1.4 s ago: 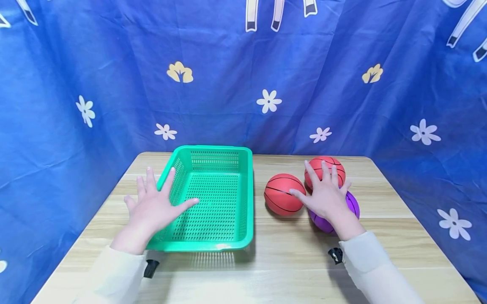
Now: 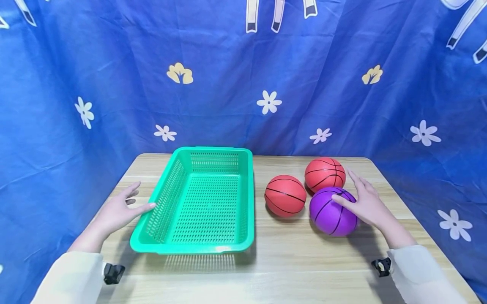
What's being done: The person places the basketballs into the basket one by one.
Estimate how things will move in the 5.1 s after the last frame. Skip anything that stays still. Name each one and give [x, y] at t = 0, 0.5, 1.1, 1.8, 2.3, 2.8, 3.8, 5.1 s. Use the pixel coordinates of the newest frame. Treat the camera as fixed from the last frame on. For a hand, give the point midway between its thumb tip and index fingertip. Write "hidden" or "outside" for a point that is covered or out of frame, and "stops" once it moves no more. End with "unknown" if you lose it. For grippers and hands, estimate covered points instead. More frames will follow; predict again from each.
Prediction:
purple basketball: [333, 212] [333, 212] [335, 212] [338, 210] [327, 194] [293, 179] [224, 156] [200, 169]
left hand: [133, 192] [134, 198] [139, 199] stops
right hand: [330, 183] [331, 194] [333, 205] [337, 204] [328, 188] [295, 173] [221, 147] [191, 160]

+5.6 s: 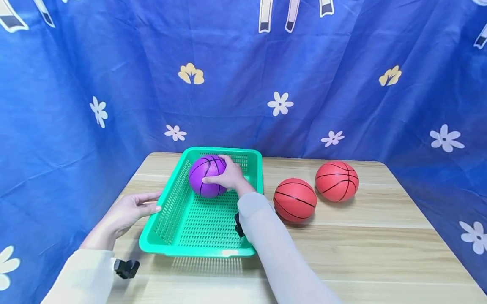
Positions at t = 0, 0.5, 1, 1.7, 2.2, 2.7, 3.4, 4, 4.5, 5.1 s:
red basketball: [337, 182] [337, 182] [337, 182] [337, 182] [337, 182] [337, 182] [337, 182] [346, 184] [343, 174] [316, 147]
right hand: [198, 167] [198, 166] [200, 153] [229, 144] [267, 147] [303, 148] [329, 165] [332, 174] [334, 165] [309, 139]

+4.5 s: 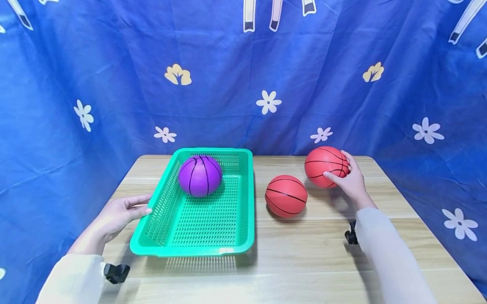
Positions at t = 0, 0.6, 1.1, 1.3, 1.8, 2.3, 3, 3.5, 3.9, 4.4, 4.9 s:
red basketball: [327, 167] [300, 141] [266, 141] [250, 146] [212, 168] [186, 196] [182, 222] [182, 222] [186, 221] stops
right hand: [322, 160] [296, 136] [263, 134] [247, 138] [205, 158] [174, 186] [165, 215] [163, 213] [171, 195] [204, 161] [246, 151]

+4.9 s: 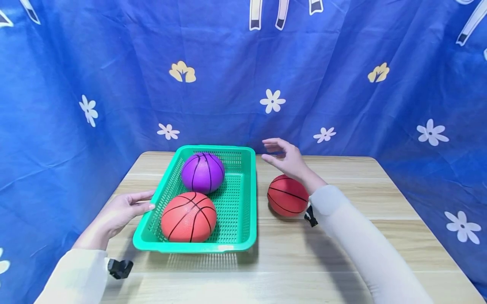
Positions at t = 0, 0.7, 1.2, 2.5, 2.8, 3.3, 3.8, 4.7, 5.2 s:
red basketball: [288, 196] [288, 196] [288, 196] [291, 176] [279, 164] [250, 164] [235, 173] [226, 182] [229, 185]
right hand: [250, 149] [276, 164] [282, 183] [284, 170] [274, 159] [245, 157] [227, 166] [214, 180] [220, 184]

